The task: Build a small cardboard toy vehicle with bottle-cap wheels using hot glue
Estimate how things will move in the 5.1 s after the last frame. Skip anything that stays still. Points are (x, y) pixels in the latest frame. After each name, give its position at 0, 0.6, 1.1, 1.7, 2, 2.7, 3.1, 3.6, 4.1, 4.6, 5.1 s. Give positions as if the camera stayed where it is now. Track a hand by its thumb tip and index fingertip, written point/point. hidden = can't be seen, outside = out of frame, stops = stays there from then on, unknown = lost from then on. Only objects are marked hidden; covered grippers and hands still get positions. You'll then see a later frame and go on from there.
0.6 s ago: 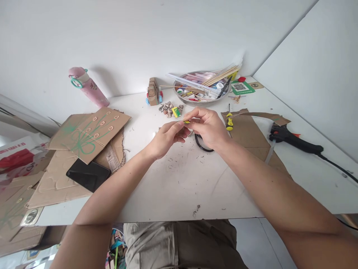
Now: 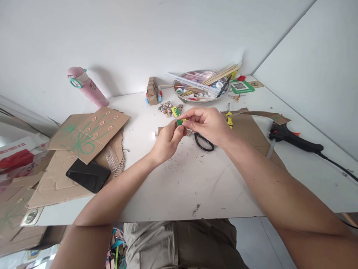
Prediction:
left hand: (185, 124)/(181, 135) (192, 123)/(184, 139) (188, 125)/(181, 137) (189, 133)/(176, 139) (186, 117)/(173, 127) (183, 123)/(174, 123) (181, 126)/(175, 124) (180, 128)/(174, 127) (180, 124)/(174, 124) (177, 124)/(173, 124) (181, 122)/(175, 123)
right hand: (175, 126)/(179, 123) (180, 124)/(184, 126) (177, 122)/(185, 125) (178, 127)/(195, 135) (180, 120)/(181, 135) (176, 125)/(180, 123) (179, 128)/(181, 125) (181, 129)/(184, 127) (178, 126)/(184, 121) (176, 127)/(183, 123) (175, 124)/(181, 119)

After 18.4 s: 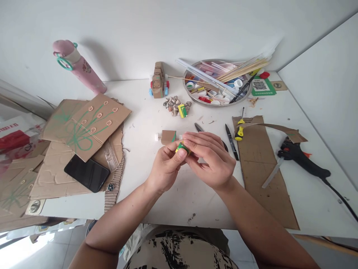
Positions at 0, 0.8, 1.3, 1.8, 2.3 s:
short green-and-yellow cardboard strip: (180, 148) (182, 145) (182, 145) (184, 145) (183, 123)
long green-and-yellow cardboard strip: (186, 149) (188, 149) (188, 148) (189, 148) (190, 126)
left hand: (193, 148)/(192, 155) (192, 146)/(192, 150) (191, 145)/(192, 146) (199, 149)/(196, 150) (206, 135)/(196, 129)
right hand: (182, 145)/(176, 142) (186, 142)/(178, 138) (184, 141)/(178, 137) (184, 141)/(179, 141) (184, 122)/(174, 117)

